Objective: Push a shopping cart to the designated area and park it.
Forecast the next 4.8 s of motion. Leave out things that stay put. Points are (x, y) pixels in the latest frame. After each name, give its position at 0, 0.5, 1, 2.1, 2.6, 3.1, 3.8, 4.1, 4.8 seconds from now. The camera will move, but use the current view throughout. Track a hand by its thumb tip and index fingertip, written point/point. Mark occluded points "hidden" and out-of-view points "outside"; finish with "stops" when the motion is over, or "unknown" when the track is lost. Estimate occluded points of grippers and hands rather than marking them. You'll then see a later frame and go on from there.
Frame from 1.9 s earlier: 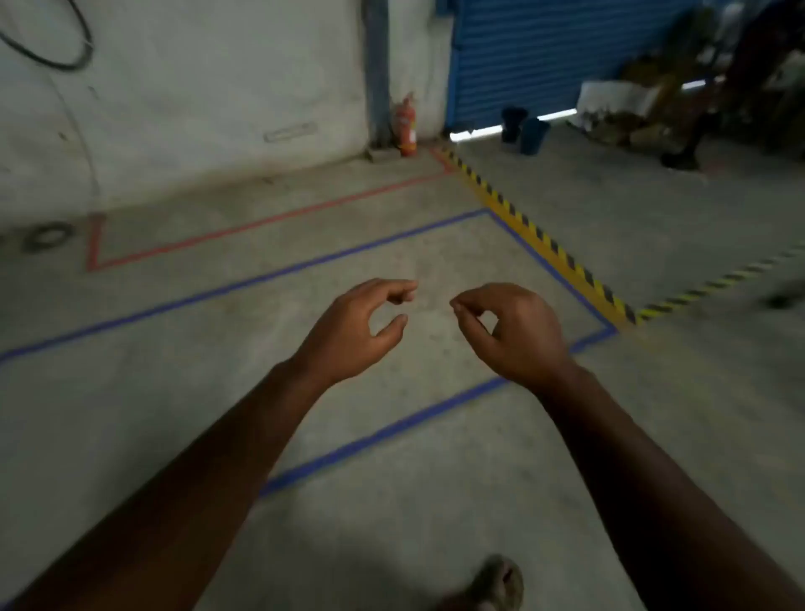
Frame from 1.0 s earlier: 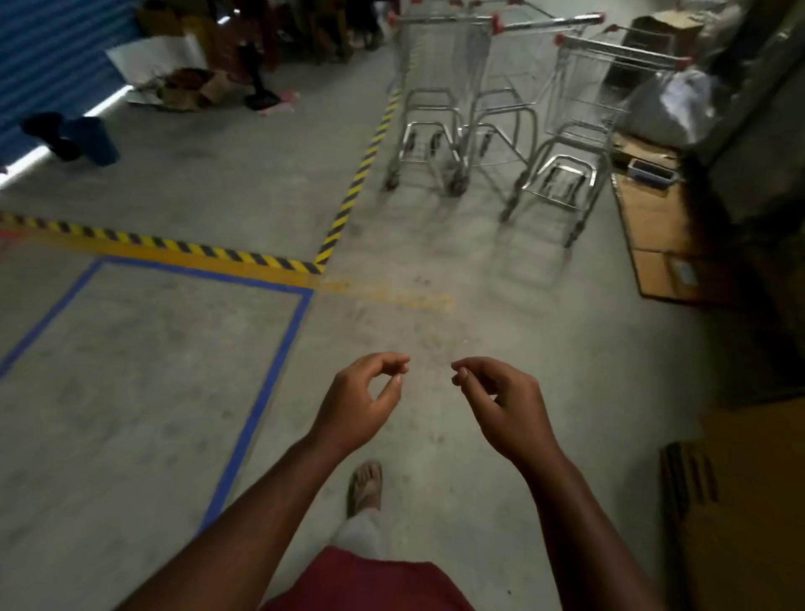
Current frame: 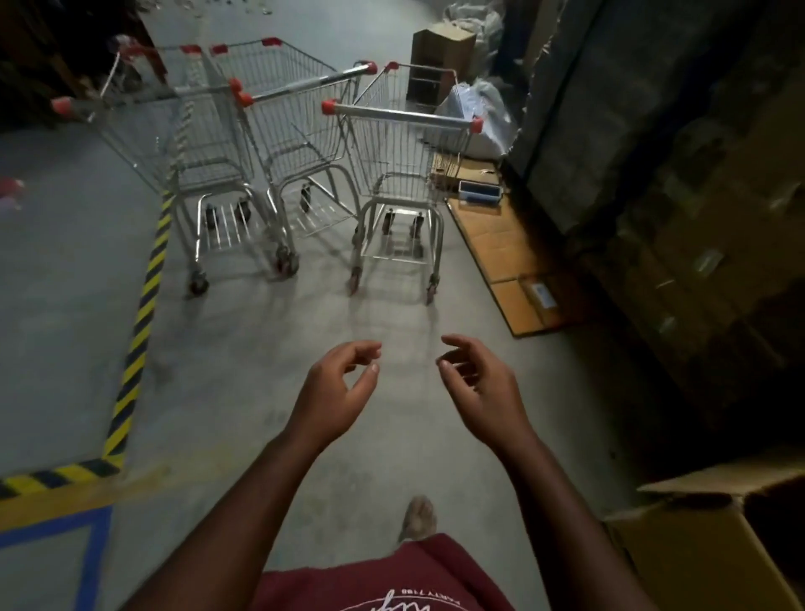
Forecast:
metal shopping cart with red corners: (402, 157) (402, 157) (402, 157) (417, 93) (438, 130) (461, 197) (459, 365) (489, 488) outside
left hand: (373, 366)/(377, 346) (415, 206)/(420, 190) (391, 101)/(393, 88) (402, 136)/(403, 137) (415, 180)/(418, 176) (439, 264)/(437, 261) (436, 485)/(429, 463) outside outside
right hand: (443, 364)/(441, 340) (451, 200)/(456, 179) (418, 100)/(428, 85) (423, 141)/(446, 157) (445, 181)/(466, 199) (476, 273)/(501, 287) (492, 491)/(523, 494) outside outside

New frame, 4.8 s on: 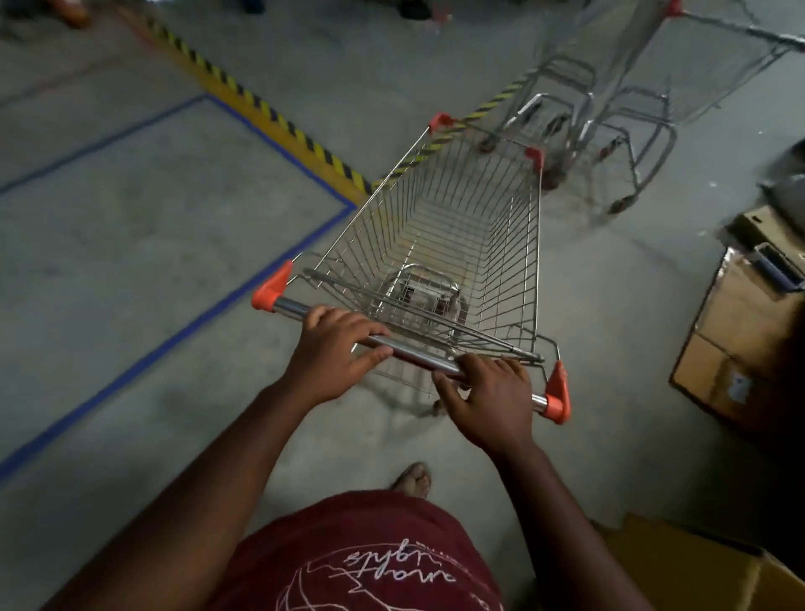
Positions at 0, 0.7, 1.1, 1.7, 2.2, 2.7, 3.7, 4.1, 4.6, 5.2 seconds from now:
metal shopping cart with red corners: (440, 256) outside outside outside hidden hidden hidden hidden hidden hidden
left hand: (389, 347)/(384, 334) outside outside outside unknown
right hand: (437, 374)/(455, 372) outside/(68, 504) outside outside outside unknown

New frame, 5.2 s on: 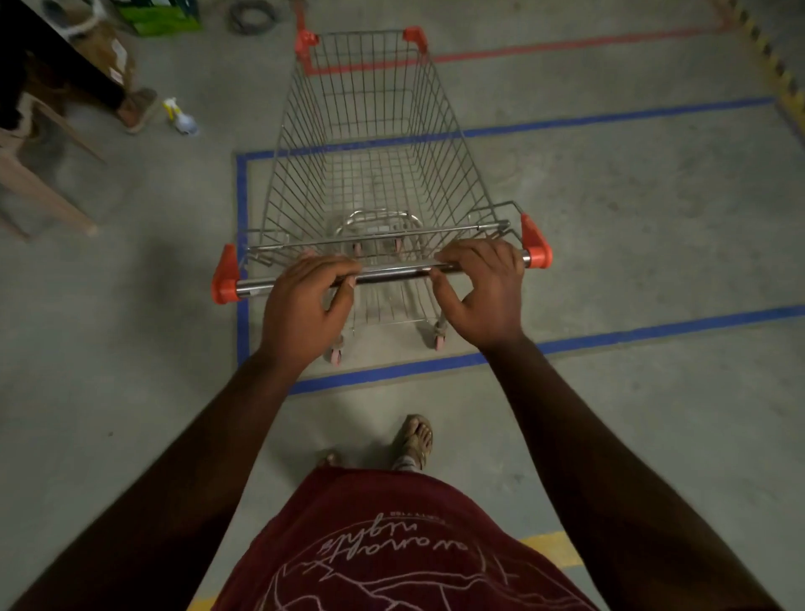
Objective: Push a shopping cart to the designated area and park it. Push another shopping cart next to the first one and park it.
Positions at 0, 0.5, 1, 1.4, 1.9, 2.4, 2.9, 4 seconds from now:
metal shopping cart with red corners: (374, 179) (380, 203) (380, 203) hidden hidden hidden hidden hidden
left hand: (348, 278)/(354, 263) (474, 367)/(482, 363) (780, 465)/(792, 465) outside outside outside outside outside
right hand: (440, 268)/(443, 256) (541, 385)/(535, 380) outside outside outside outside outside outside

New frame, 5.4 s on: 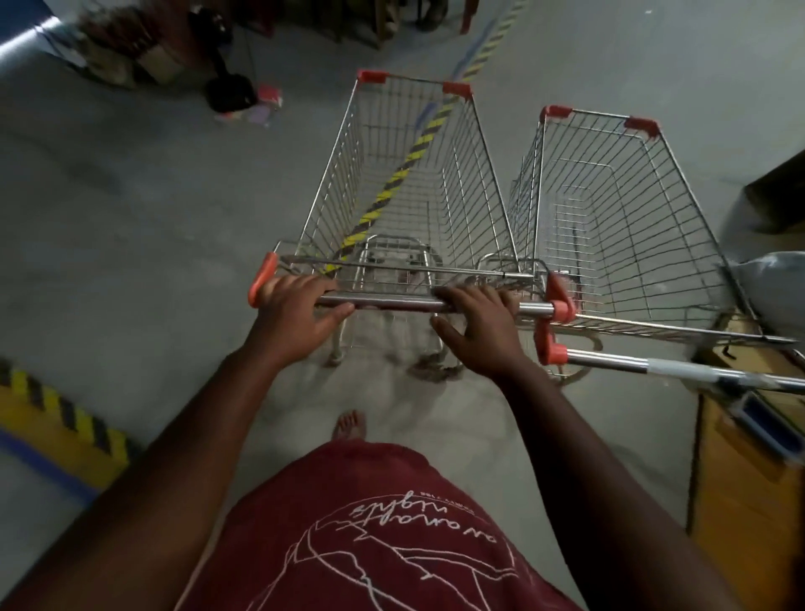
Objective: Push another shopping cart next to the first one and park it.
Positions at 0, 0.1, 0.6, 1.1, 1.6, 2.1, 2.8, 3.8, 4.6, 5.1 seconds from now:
metal shopping cart with red corners: (405, 208) (390, 214) (322, 229) (308, 234) (295, 257) (210, 327) outside outside outside hidden
metal shopping cart with red corners: (616, 246) (616, 246) (643, 296) (623, 283) (624, 355) (624, 355) (624, 355) hidden hidden hidden
left hand: (349, 305)/(332, 293) (344, 325)/(325, 314) (281, 382)/(258, 374) (260, 386)/(242, 380) (260, 434)/(236, 428) (160, 604)/(128, 596) outside unknown
right hand: (435, 318)/(436, 291) (451, 332)/(453, 297) (542, 351)/(558, 307) (505, 337)/(500, 311) (387, 415)/(382, 367) (274, 553)/(300, 482) outside unknown

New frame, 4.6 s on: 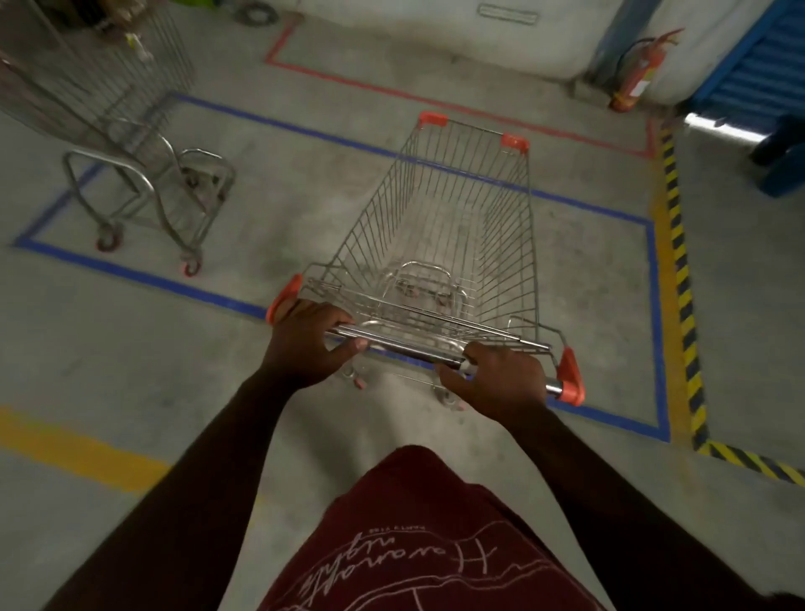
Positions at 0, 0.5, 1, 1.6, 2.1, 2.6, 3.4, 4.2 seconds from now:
metal shopping cart with red corners: (113, 120) (113, 120) (113, 120) (113, 120) outside outside outside outside
metal shopping cart with red corners: (443, 249) (352, 177) (281, 118) (252, 92) (229, 85) (186, 85) stops
left hand: (364, 337)/(346, 326) (240, 217)/(228, 211) (156, 127)/(147, 125) (63, 52)/(72, 49) outside outside outside outside
right hand: (437, 369)/(472, 366) (295, 238)/(335, 247) (201, 140)/(243, 157) (108, 92)/(133, 95) (32, 67)/(71, 82) outside/(14, 83) (11, 62)/(19, 90) outside/(15, 82)

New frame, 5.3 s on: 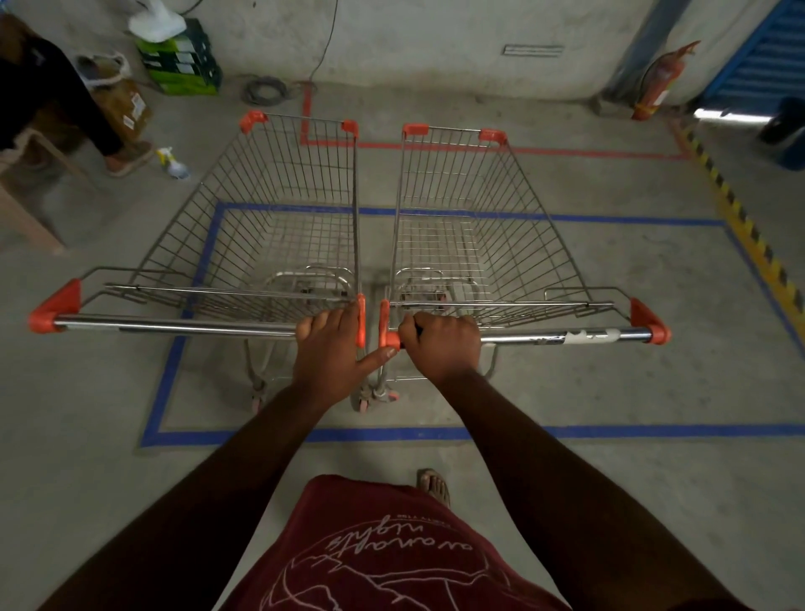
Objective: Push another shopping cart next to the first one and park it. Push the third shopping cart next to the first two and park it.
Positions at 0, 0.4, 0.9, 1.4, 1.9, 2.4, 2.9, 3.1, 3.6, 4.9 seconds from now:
metal shopping cart with red corners: (283, 246) (281, 246) (274, 250) (302, 256) (302, 256) hidden hidden hidden hidden hidden
metal shopping cart with red corners: (465, 246) (468, 246) (470, 242) (479, 255) (479, 255) (479, 255) hidden hidden hidden hidden
left hand: (391, 346)/(356, 303) (392, 345)/(357, 305) (391, 340)/(359, 305) (499, 361)/(505, 332) (795, 480)/(801, 476) outside outside outside outside outside
right hand: (415, 315)/(423, 339) (416, 313)/(424, 338) (411, 313)/(421, 332) (536, 363)/(532, 350) outside outside outside outside outside outside

